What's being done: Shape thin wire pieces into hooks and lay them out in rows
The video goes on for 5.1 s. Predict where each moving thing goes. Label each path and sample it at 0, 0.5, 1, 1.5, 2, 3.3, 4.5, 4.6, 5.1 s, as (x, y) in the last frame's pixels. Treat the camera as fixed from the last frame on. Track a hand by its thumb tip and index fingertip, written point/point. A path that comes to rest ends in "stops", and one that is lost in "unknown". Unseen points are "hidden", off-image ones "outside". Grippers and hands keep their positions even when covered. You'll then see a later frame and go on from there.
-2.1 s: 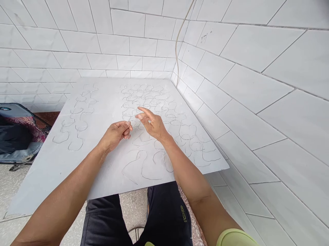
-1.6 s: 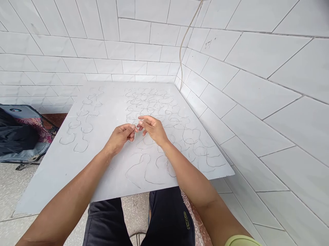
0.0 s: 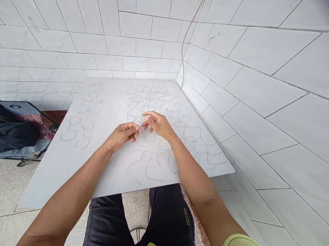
thin wire hook: (141, 124) (137, 122) (136, 123) (136, 126) (136, 126) (132, 128) stops
left hand: (140, 127)/(141, 132) (134, 119)/(137, 124) (133, 119)/(137, 123) (134, 123)/(135, 132) (133, 122)/(137, 128) (126, 116)/(129, 121) (127, 121)/(130, 123) stops
right hand: (145, 118)/(142, 118) (139, 124)/(138, 129) (138, 126)/(137, 133) (138, 127)/(138, 134) (137, 127)/(138, 134) (135, 129)/(133, 134) (135, 132)/(134, 138) stops

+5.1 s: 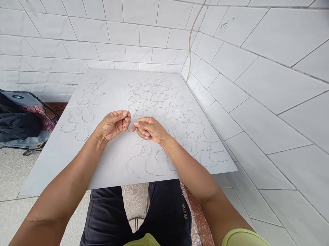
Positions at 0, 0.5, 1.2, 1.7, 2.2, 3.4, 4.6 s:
left hand: (128, 113)/(129, 117) (129, 119)/(131, 117) (131, 122)/(133, 118) (128, 112)/(132, 119) (130, 111)/(126, 122) (130, 108)/(131, 120) (134, 125)/(132, 129)

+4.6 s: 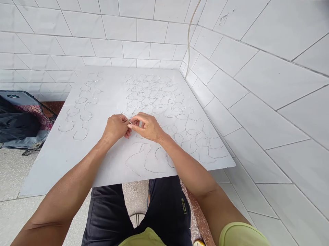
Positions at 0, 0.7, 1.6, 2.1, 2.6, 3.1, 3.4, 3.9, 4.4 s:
thin wire hook: (129, 123) (138, 117) (137, 114) (136, 115) (137, 112) (132, 120) stops
left hand: (133, 123)/(130, 127) (139, 118)/(135, 125) (135, 113)/(136, 119) (135, 114)/(136, 120) (132, 110)/(133, 118) (127, 107)/(130, 114) (128, 107)/(132, 115) (131, 111)/(132, 121) (131, 111)/(133, 119)
right hand: (129, 125)/(132, 126) (140, 114)/(139, 117) (140, 113)/(137, 110) (141, 116)/(135, 119) (141, 110)/(141, 115) (134, 123)/(136, 128) (138, 118)/(139, 125) (136, 120)/(140, 127) (137, 124)/(142, 128)

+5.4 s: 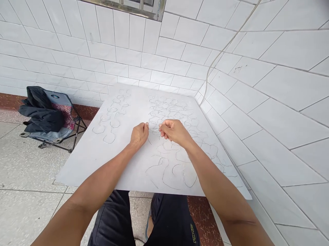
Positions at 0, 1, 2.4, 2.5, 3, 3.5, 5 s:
thin wire hook: (157, 128) (138, 98) (136, 93) stops
short thin wire piece: (149, 139) (151, 131) (148, 136) (148, 136) (148, 137) (149, 138) (150, 136)
right hand: (160, 126)/(161, 132) (138, 97)/(139, 96) (202, 178)/(197, 185) (202, 178)/(197, 183) (201, 178)/(195, 180) (201, 180)/(196, 181) (149, 103)/(150, 101)

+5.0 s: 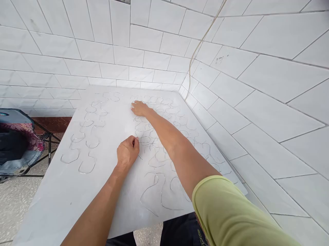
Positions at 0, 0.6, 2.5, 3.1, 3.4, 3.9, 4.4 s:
short thin wire piece: (139, 152) (140, 152) (141, 152) (142, 152) (147, 154) (146, 156) (147, 157)
thin curved wire piece: hidden hidden (159, 102) (161, 133) (152, 138) (156, 141) (154, 142)
left hand: (137, 139)/(134, 147) (138, 139)/(135, 147) (139, 140)/(137, 147) (143, 135)/(143, 137) (152, 139)/(153, 139) (144, 135)/(144, 140) (148, 137)/(150, 140)
right hand: (131, 108)/(132, 105) (154, 113)/(155, 117) (160, 100)/(163, 99) (164, 131)/(165, 134) (152, 140)/(151, 145) (165, 135)/(164, 143) (164, 142)/(155, 143)

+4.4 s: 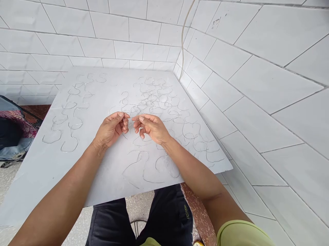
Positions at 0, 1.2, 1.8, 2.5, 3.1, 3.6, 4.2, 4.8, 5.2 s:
short thin wire piece: (125, 135) (123, 136) (120, 136) (129, 140) (127, 135) (125, 134) (125, 135) (133, 127) (134, 129)
thin curved wire piece: (131, 120) (132, 118) (131, 119) (137, 127) (136, 123) (136, 119) (133, 124) (138, 121) (136, 123)
left hand: (125, 114)/(128, 118) (123, 116)/(129, 118) (121, 116)/(128, 119) (136, 130)/(139, 133) (133, 129)/(133, 128) (128, 124)/(131, 123) (129, 127)/(130, 128) (132, 122)/(135, 123) (135, 123)/(135, 127)
right hand: (140, 118)/(133, 121) (138, 118)/(134, 125) (137, 120)/(132, 128) (138, 120)/(137, 125) (139, 119)/(137, 122) (142, 117)/(141, 119) (140, 124)/(136, 121) (140, 121)/(139, 120) (140, 124)/(137, 123)

